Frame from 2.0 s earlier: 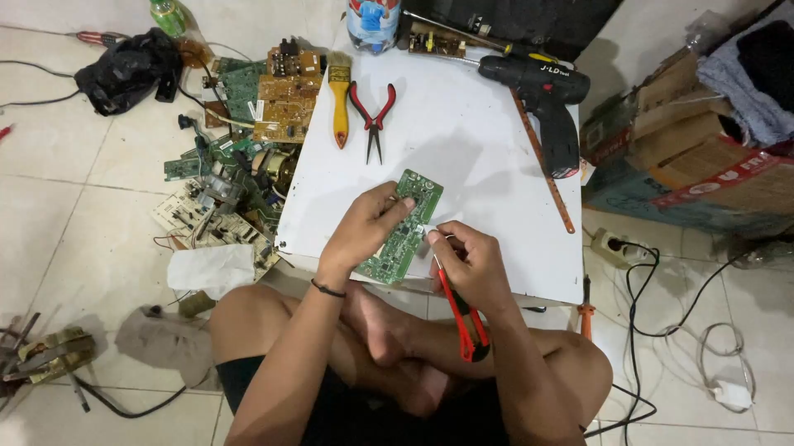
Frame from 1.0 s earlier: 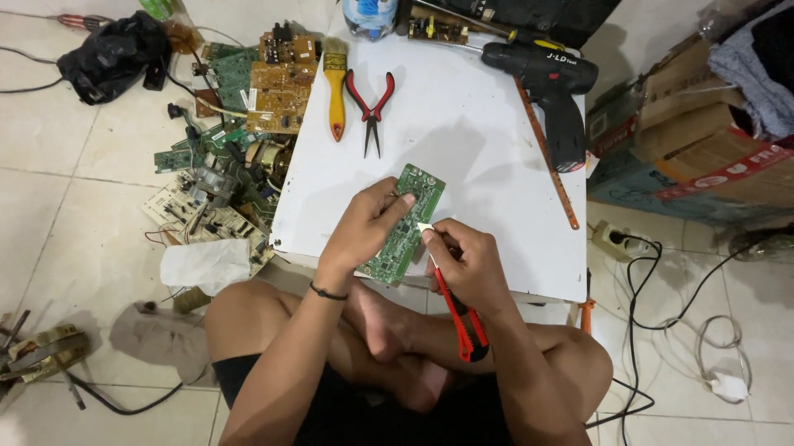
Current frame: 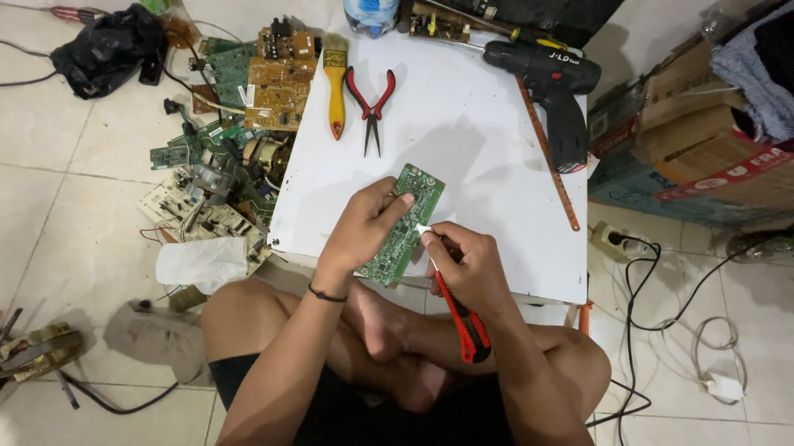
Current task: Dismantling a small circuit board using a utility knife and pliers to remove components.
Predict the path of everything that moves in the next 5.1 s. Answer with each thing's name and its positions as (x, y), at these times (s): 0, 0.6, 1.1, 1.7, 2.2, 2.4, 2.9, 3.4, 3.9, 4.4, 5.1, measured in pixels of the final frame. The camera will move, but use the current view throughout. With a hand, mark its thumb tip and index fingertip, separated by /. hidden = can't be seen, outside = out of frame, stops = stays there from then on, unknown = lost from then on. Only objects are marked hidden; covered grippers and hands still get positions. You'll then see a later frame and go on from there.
small green circuit board: (402, 224) (402, 225) (400, 227) (400, 226) (400, 224) (399, 225) (401, 226) (404, 220) (397, 216) (284, 192) (194, 174)
red utility knife: (459, 307) (459, 308) (468, 308) (464, 307) (467, 307) (468, 306) (463, 305) (467, 305) (476, 290) (380, 204) (280, 124)
left hand: (404, 196)/(403, 209) (405, 196)/(404, 209) (404, 198)/(404, 208) (403, 199)/(403, 208) (406, 197)/(404, 208) (406, 198)/(404, 208) (408, 197)/(406, 207) (407, 189)/(409, 205) (404, 187)/(401, 197) (268, 165)/(272, 160) (168, 148)/(178, 157)
right hand: (430, 240)/(419, 246) (430, 239)/(419, 245) (429, 244)/(417, 251) (430, 239)/(420, 248) (427, 244)/(417, 252) (437, 238)/(428, 248) (430, 241)/(421, 248) (436, 234)/(426, 244) (468, 209)/(454, 221) (359, 130)/(350, 151) (244, 38)/(240, 36)

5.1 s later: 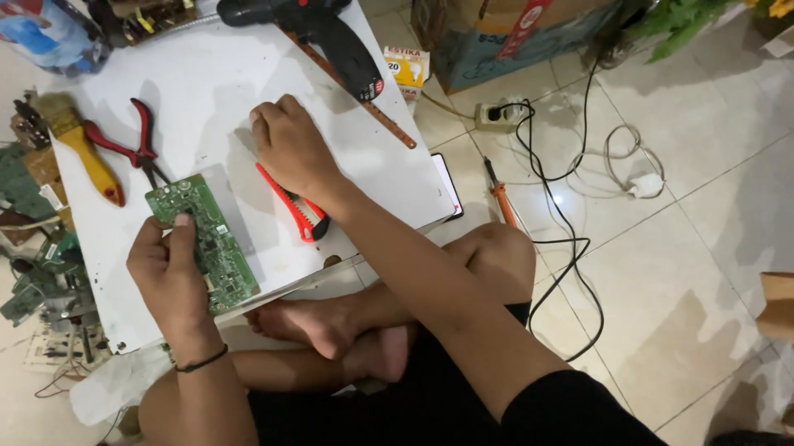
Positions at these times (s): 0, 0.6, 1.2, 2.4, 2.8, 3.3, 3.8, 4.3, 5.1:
small green circuit board: (205, 244) (253, 188) (374, 156) (332, 104) (344, 106) (353, 109) (315, 99) (329, 103) (320, 111)
red utility knife: (288, 196) (426, 265) stops
red-handled needle-nose pliers: (140, 155) (140, 155) (140, 155) (398, 172) (408, 165) (430, 133) (387, 152) (386, 152) (374, 158)
left hand: (182, 221)/(191, 228) (252, 186)/(240, 170) (371, 151)/(361, 140) (332, 93)/(319, 86) (353, 102)/(335, 85) (370, 103)/(343, 87) (317, 88)/(296, 91) (335, 97)/(308, 92) (320, 106)/(321, 104)
right hand: (258, 122)/(253, 120) (329, 101)/(321, 107) (448, 104)/(436, 107) (433, 184)/(411, 145) (421, 178)/(427, 146) (447, 139)/(433, 132) (404, 156)/(395, 155) (405, 151)/(392, 163) (382, 158)/(380, 168)

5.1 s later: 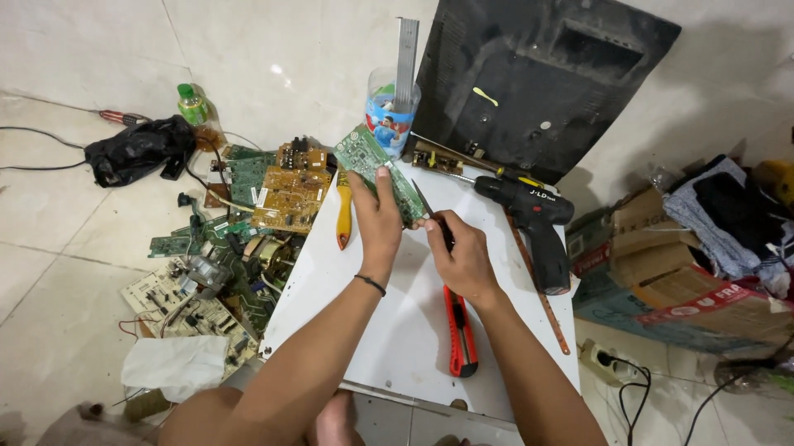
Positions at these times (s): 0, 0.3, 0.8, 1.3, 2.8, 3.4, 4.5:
small green circuit board: (381, 176) (400, 174) (399, 177) (405, 179) (427, 192) (417, 184) (420, 185)
red-handled needle-nose pliers: (433, 217) (439, 216) (436, 220) (440, 223) (452, 210) (461, 205) (459, 208)
left hand: (383, 172)/(381, 170) (412, 170)/(393, 152) (399, 170)/(397, 167) (405, 174)/(404, 176) (426, 181)/(428, 195) (413, 168)/(411, 191) (417, 172)/(415, 203)
right hand: (430, 218)/(424, 226) (439, 221)/(430, 228) (438, 217)/(429, 224) (441, 211)/(431, 238) (455, 207)/(446, 222) (452, 212)/(459, 206) (445, 211)/(461, 200)

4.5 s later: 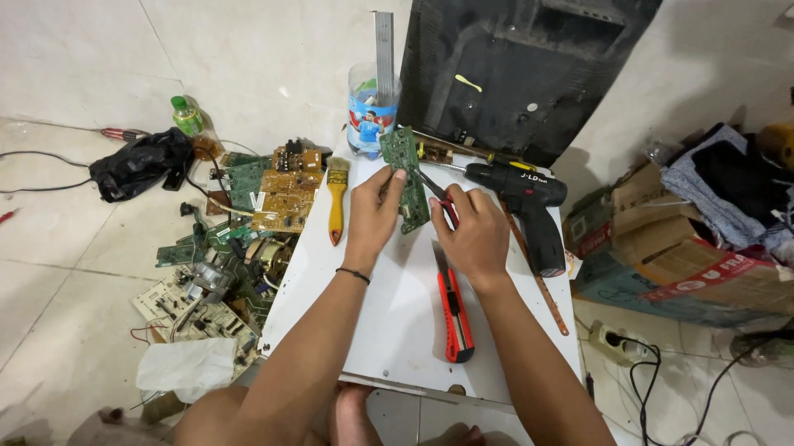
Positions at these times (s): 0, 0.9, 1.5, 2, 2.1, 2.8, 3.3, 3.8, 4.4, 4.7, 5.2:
small green circuit board: (404, 180) (404, 183) (401, 185) (407, 193) (410, 193) (406, 202) (404, 208) (405, 206) (405, 197) (405, 192) (399, 187)
red-handled needle-nose pliers: (445, 199) (450, 198) (449, 198) (462, 193) (463, 191) (463, 192) (459, 195) (460, 196) (453, 194) (452, 197) (444, 198)
left hand: (400, 167)/(401, 198) (399, 171)/(398, 199) (398, 167)/(401, 177) (407, 174)/(401, 197) (409, 175)/(407, 197) (410, 187)/(408, 195) (409, 192)/(409, 197) (408, 189)/(407, 192) (406, 183)/(403, 189) (403, 176)/(404, 190) (400, 172)/(389, 156)
right hand: (433, 204)/(448, 192) (438, 199)/(453, 195) (434, 200)/(451, 201) (451, 192)/(468, 194) (453, 191)/(470, 193) (455, 194)/(475, 186) (453, 197)/(471, 187) (449, 197)/(469, 187) (445, 204)/(461, 193) (439, 210)/(450, 204) (433, 208)/(429, 199)

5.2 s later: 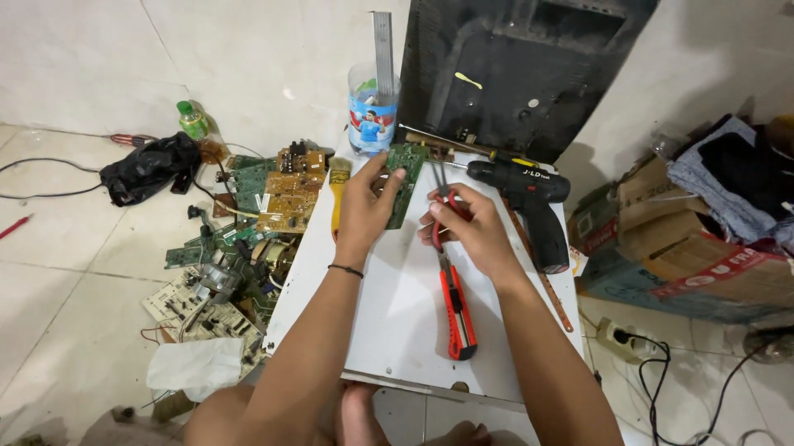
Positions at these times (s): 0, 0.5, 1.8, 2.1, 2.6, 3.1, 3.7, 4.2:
small green circuit board: (399, 186) (403, 184) (408, 175) (393, 159) (397, 154) (395, 153) (391, 151) (365, 140)
red-handled needle-nose pliers: (444, 196) (441, 197) (435, 217) (435, 219) (441, 219) (444, 218) (445, 218) (440, 212)
left hand: (401, 171)/(389, 155) (404, 177)/(397, 160) (392, 165)/(409, 182) (387, 167)/(384, 160) (394, 168)/(389, 159) (393, 166)/(385, 159) (395, 167)/(383, 155) (366, 157)/(360, 146)
right hand: (433, 206)/(430, 197) (425, 209)/(423, 200) (423, 223)/(430, 219) (428, 222)/(429, 221) (434, 221)/(443, 224) (434, 219)/(445, 230) (435, 219)/(444, 232) (432, 219)/(434, 222)

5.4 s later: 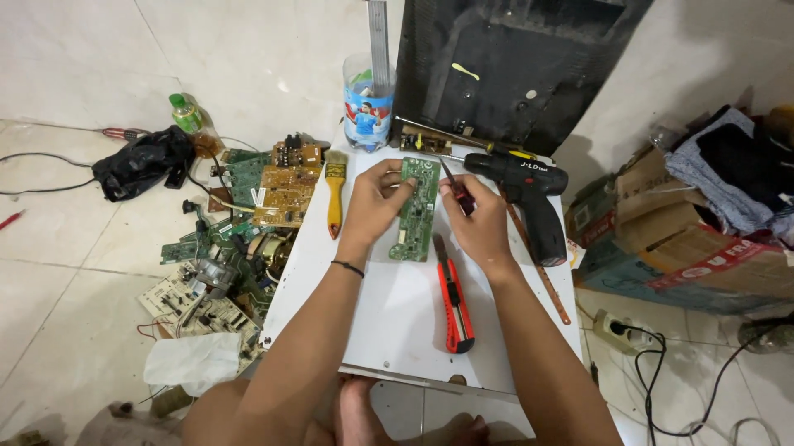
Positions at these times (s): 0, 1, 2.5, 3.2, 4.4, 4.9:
small green circuit board: (414, 209) (407, 216) (401, 214) (399, 214) (393, 209) (388, 230)
left hand: (411, 182)/(414, 169) (407, 189)/(414, 166) (403, 186)/(410, 162) (403, 186)/(409, 164) (419, 175)/(418, 191) (415, 198)/(417, 178)
right hand: (442, 194)/(440, 187) (453, 188)/(469, 201) (462, 187)/(470, 209) (447, 197)/(463, 222) (442, 202)/(451, 230) (447, 199)/(464, 227)

